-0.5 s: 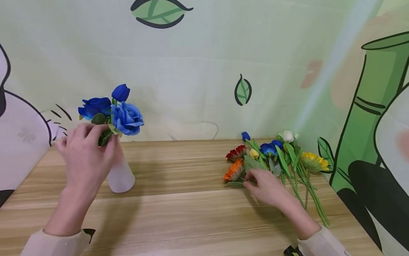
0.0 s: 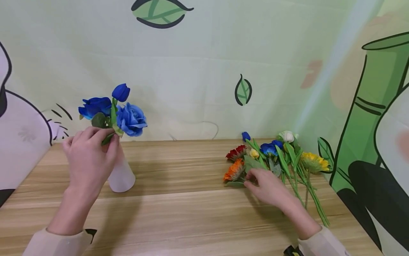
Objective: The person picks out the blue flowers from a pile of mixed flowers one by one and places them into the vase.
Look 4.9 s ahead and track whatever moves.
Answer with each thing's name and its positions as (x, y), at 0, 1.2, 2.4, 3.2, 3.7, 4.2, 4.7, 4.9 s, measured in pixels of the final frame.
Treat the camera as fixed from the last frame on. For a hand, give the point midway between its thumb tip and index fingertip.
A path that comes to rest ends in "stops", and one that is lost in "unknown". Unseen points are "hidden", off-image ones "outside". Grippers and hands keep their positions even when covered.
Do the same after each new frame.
left hand: (120, 133) (141, 149) (156, 171) (155, 172) stops
right hand: (240, 178) (240, 177) (244, 176) (260, 169) (267, 172) (273, 174) (274, 176) (277, 176)

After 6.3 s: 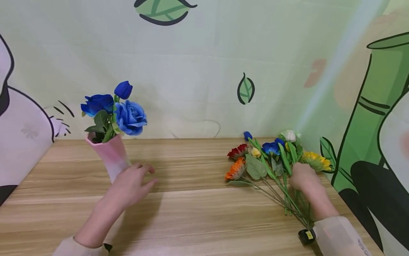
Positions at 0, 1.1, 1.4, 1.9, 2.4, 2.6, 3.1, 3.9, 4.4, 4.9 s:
blue tulip: (286, 161) (272, 152) (264, 153) (249, 157) (234, 160) (228, 163) (217, 167) (200, 171) (195, 171) (195, 168)
left hand: (159, 174) (160, 174) (161, 174) (167, 176) (174, 177) (176, 178) (182, 179) (192, 174) (194, 173) (195, 172)
right hand: (285, 176) (271, 166) (263, 166) (250, 169) (235, 176) (230, 179) (221, 184) (206, 191) (200, 194) (198, 195)

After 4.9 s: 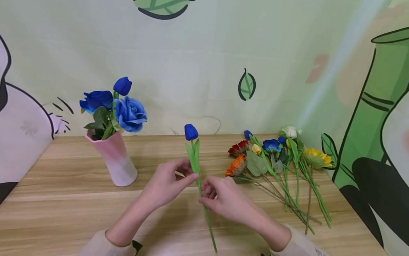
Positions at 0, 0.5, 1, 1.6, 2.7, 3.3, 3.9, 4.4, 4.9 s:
blue tulip: (196, 165) (194, 165) (193, 163) (189, 161) (185, 158) (185, 157) (192, 160) (190, 160) (185, 155)
left hand: (196, 169) (197, 169) (194, 166) (191, 163) (186, 156) (184, 154) (185, 154) (181, 154) (180, 150)
right hand: (198, 192) (197, 191) (197, 191) (214, 200) (217, 202) stops

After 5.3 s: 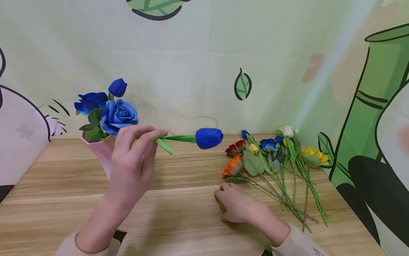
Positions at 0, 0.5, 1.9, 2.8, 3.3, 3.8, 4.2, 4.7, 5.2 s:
blue tulip: (167, 138) (142, 123) (112, 114) (112, 120) stops
left hand: (163, 134) (141, 122) (113, 123) (115, 135) (117, 137) (120, 139) stops

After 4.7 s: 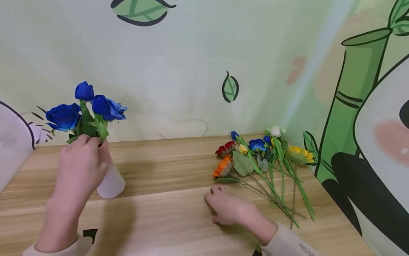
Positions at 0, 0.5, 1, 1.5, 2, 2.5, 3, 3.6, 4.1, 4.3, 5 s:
red gerbera daisy: (226, 149) (226, 149) (226, 149) (226, 149) (226, 149) (226, 149) (226, 149) (232, 132) (221, 146) stops
left hand: (108, 145) (108, 144) (109, 143) (110, 139) (132, 144) (154, 161) (155, 166) (155, 167) (154, 167) (155, 168) (156, 173)
right hand: (206, 205) (206, 203) (209, 200) (219, 186) (232, 177) (250, 168) (251, 180) (252, 171) (248, 173) (254, 171) (261, 171)

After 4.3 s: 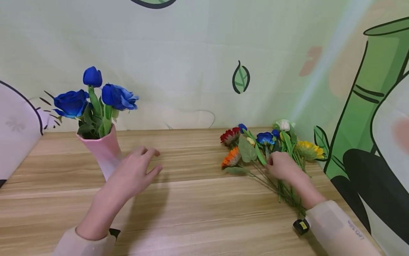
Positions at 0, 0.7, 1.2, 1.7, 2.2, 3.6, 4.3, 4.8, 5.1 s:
dark blue rose: (267, 141) (267, 144) (267, 143) (266, 140) (264, 131) (231, 137) (211, 143) (200, 146) (200, 148)
left hand: (162, 158) (163, 163) (164, 168) (165, 168) (165, 168) (177, 165) (192, 163) (197, 161) (197, 161)
right hand: (262, 164) (269, 165) (269, 165) (270, 157) (266, 150) (229, 161) (211, 170) (200, 174) (198, 175)

